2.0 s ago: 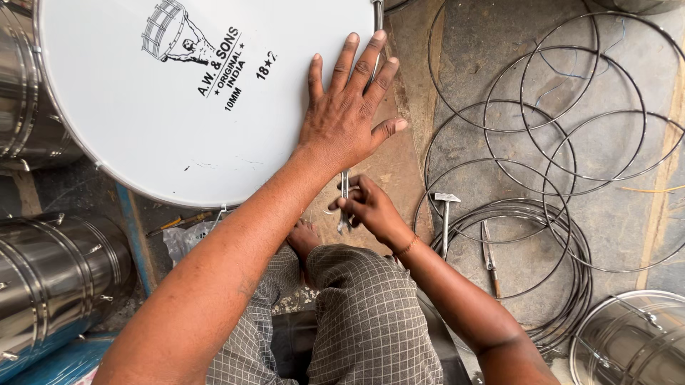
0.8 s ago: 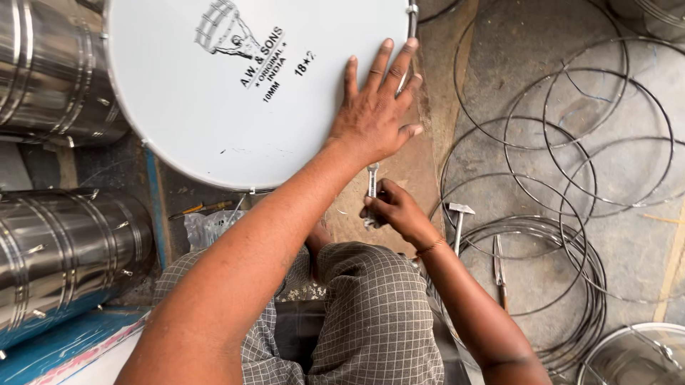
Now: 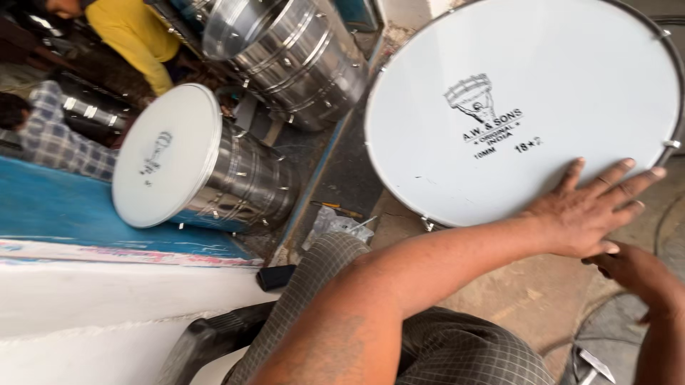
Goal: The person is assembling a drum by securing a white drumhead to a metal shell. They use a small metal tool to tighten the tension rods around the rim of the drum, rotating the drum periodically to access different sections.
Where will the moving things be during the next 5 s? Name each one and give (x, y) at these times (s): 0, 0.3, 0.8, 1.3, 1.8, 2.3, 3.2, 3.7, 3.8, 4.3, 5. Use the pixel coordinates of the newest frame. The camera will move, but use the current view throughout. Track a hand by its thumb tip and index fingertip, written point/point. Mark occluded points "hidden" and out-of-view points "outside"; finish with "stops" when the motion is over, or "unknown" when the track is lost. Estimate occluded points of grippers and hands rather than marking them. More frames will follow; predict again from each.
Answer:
steel drum with white printed drumhead: (522, 112) (493, 123) (486, 125) (485, 121) (472, 126) (477, 133) (478, 133) (473, 134) (473, 137) (451, 148) (485, 126)
small metal wrench: (535, 272) (522, 281) (470, 263) (554, 261) (558, 240) (566, 292) (512, 284) (487, 280) (478, 281) (526, 294) (474, 283)
left hand: (619, 252)/(639, 204) (580, 247)/(591, 218) (585, 244)/(604, 200) (580, 217)/(603, 171) (351, 121)/(345, 124) (513, 196)/(499, 188) (618, 283)/(662, 228) (607, 269)/(641, 221) (606, 272)/(641, 227) (532, 274)/(550, 259) (578, 250)/(578, 241)
right hand: (589, 254)/(591, 258) (509, 290)/(510, 286) (477, 252)/(480, 243) (553, 272)/(550, 269) (540, 236)/(554, 226) (577, 286)/(566, 281) (601, 269)/(597, 264) (490, 268)/(494, 262) (493, 273)/(497, 265) (522, 294)/(522, 298) (475, 274)/(479, 262)

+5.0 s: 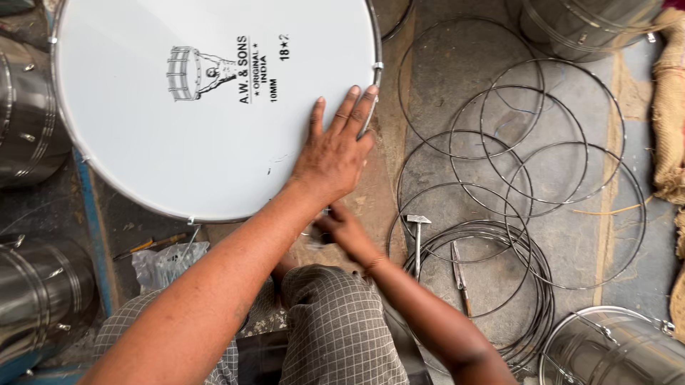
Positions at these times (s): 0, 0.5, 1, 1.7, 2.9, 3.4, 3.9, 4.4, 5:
steel drum with white printed drumhead: (216, 86) (214, 92) (213, 87) (215, 93) (248, 87) (214, 102) (206, 80) (214, 87) (216, 87)
small metal wrench: (321, 225) (367, 194) (338, 207) (313, 225) (395, 154) (436, 101) (321, 225) (317, 224) (312, 222)
left hand: (363, 154)/(359, 146) (351, 152)/(350, 154) (349, 147)/(351, 148) (347, 147)/(349, 152) (124, 107)/(105, 102) (168, 190)/(154, 183) (389, 178)/(388, 119) (381, 180)/(378, 128) (378, 170)/(373, 123)
right hand: (316, 218)/(316, 204) (372, 200)/(373, 195) (337, 209)/(332, 204) (312, 218)/(315, 212) (382, 159)/(387, 168) (426, 119)/(421, 113) (321, 218)/(318, 214) (361, 194)/(361, 194) (311, 220)/(311, 211)

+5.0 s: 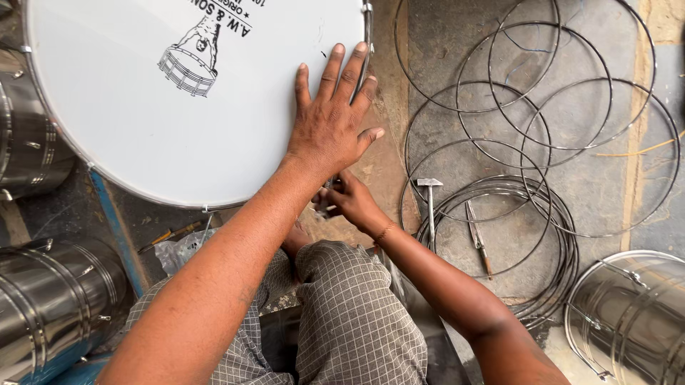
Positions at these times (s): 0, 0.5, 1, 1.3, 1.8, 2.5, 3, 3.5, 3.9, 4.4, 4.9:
steel drum with white printed drumhead: (197, 70) (194, 67) (198, 66) (197, 67) (191, 65) (198, 78) (192, 81) stops
small metal wrench: (324, 195) (319, 199) (314, 203) (322, 198) hidden hidden (350, 191) (349, 188) stops
left hand: (383, 132)/(372, 81) (383, 133)/(371, 78) (395, 141)/(370, 81) (396, 142)/(370, 82) (395, 144)/(371, 77) (393, 141)/(367, 78) (392, 136)/(364, 79) (389, 142)/(363, 84) (389, 136)/(360, 79) (386, 143)/(359, 88) (386, 134)/(359, 81)
right hand: (323, 192)/(323, 184) (375, 134)/(375, 135) (312, 189)/(312, 183) (322, 187)/(319, 182) (371, 136)/(369, 128) (357, 165)/(351, 160) (350, 196)/(349, 190) (360, 162)/(350, 157) (349, 191)/(345, 176) (359, 159)/(345, 151) (343, 190)/(343, 185)

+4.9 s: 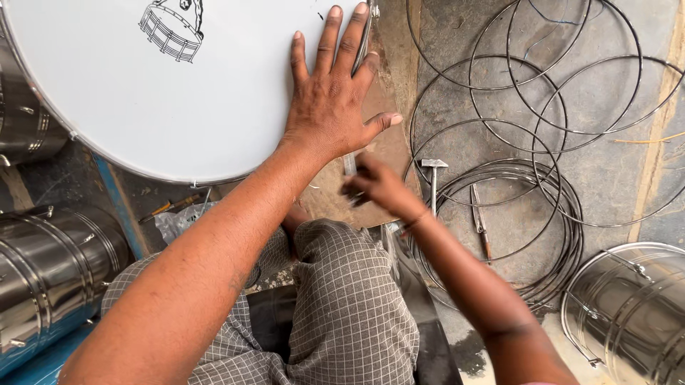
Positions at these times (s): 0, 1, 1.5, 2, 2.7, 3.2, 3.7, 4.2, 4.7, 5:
steel drum with white printed drumhead: (186, 53) (186, 50) (185, 50) (244, 26) (206, 43) (172, 37) (190, 35) (197, 31) stops
small metal wrench: (351, 173) (344, 179) (380, 164) (423, 146) outside (343, 191) (352, 171) (361, 152) (354, 152) (354, 155)
left hand: (398, 118)/(371, 58) (397, 117)/(368, 63) (405, 125)/(380, 61) (85, 10)/(55, 5) (149, 151)/(141, 164) (414, 127)/(405, 46) (406, 132)/(390, 59) (404, 121)/(387, 54) (407, 120)/(391, 51) (405, 118)/(392, 49)
right hand: (349, 175)/(349, 171) (343, 173)/(340, 170) (370, 132)/(366, 132) (410, 151)/(419, 155) outside (339, 180)/(339, 180) (383, 136)/(377, 136) (336, 155)/(351, 144) (333, 147)/(346, 136) (338, 146)/(346, 136)

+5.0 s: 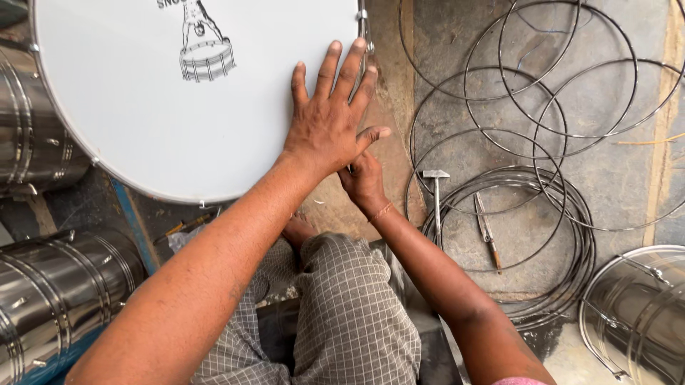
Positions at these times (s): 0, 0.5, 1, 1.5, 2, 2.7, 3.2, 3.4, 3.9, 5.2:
steel drum with white printed drumhead: (198, 66) (194, 69) (194, 79) (191, 83) stops
small metal wrench: (350, 168) (353, 170) (355, 173) (358, 175) (325, 192) (346, 192) (352, 169) (341, 177) (318, 192) (348, 170)
left hand: (389, 130)/(372, 69) (387, 126)/(370, 66) (387, 125)/(368, 65) (388, 123)/(366, 62) (387, 122)/(363, 63) (385, 124)/(362, 66) (383, 123)/(358, 67) (383, 125)/(359, 69) (380, 123)/(356, 70) (367, 131)/(360, 69)
right hand: (334, 161)/(341, 151) (335, 159)/(341, 145) (332, 160)/(342, 143) (351, 177)/(350, 175) (321, 182)/(319, 179) (347, 197)/(344, 184) (350, 169)/(346, 167) (381, 140)/(362, 137) (316, 185)/(316, 169) (344, 170)/(342, 173)

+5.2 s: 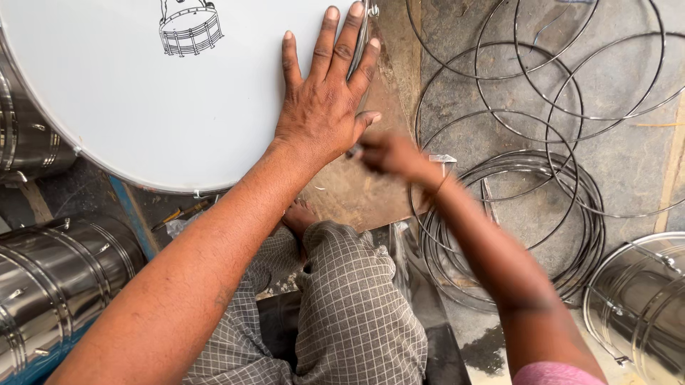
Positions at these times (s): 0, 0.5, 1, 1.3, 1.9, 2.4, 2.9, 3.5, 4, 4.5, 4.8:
steel drum with white printed drumhead: (183, 57) (185, 56) (187, 52) (182, 39) (191, 43) (180, 41) (184, 44) (181, 50) (177, 45) (180, 54) (181, 55)
small metal wrench: (359, 153) (366, 162) (389, 117) (412, 80) (320, 170) (376, 122) (312, 175) (375, 132) (342, 164) (365, 153) (318, 174)
left hand: (382, 112)/(377, 41) (380, 107)/(375, 41) (380, 112)/(372, 49) (380, 107)/(369, 43) (381, 107)/(368, 42) (379, 107)/(366, 44) (381, 105)/(368, 44) (380, 109)/(364, 51) stops
right hand: (355, 153)/(353, 157) (365, 168)/(365, 163) (396, 119)/(395, 119) (419, 84)/(408, 91) (322, 156)/(321, 145) (374, 124)/(378, 128) (319, 162)/(323, 142) (371, 141)/(370, 142) (338, 156)/(334, 155) (364, 161)/(364, 157) (316, 157)/(317, 149)

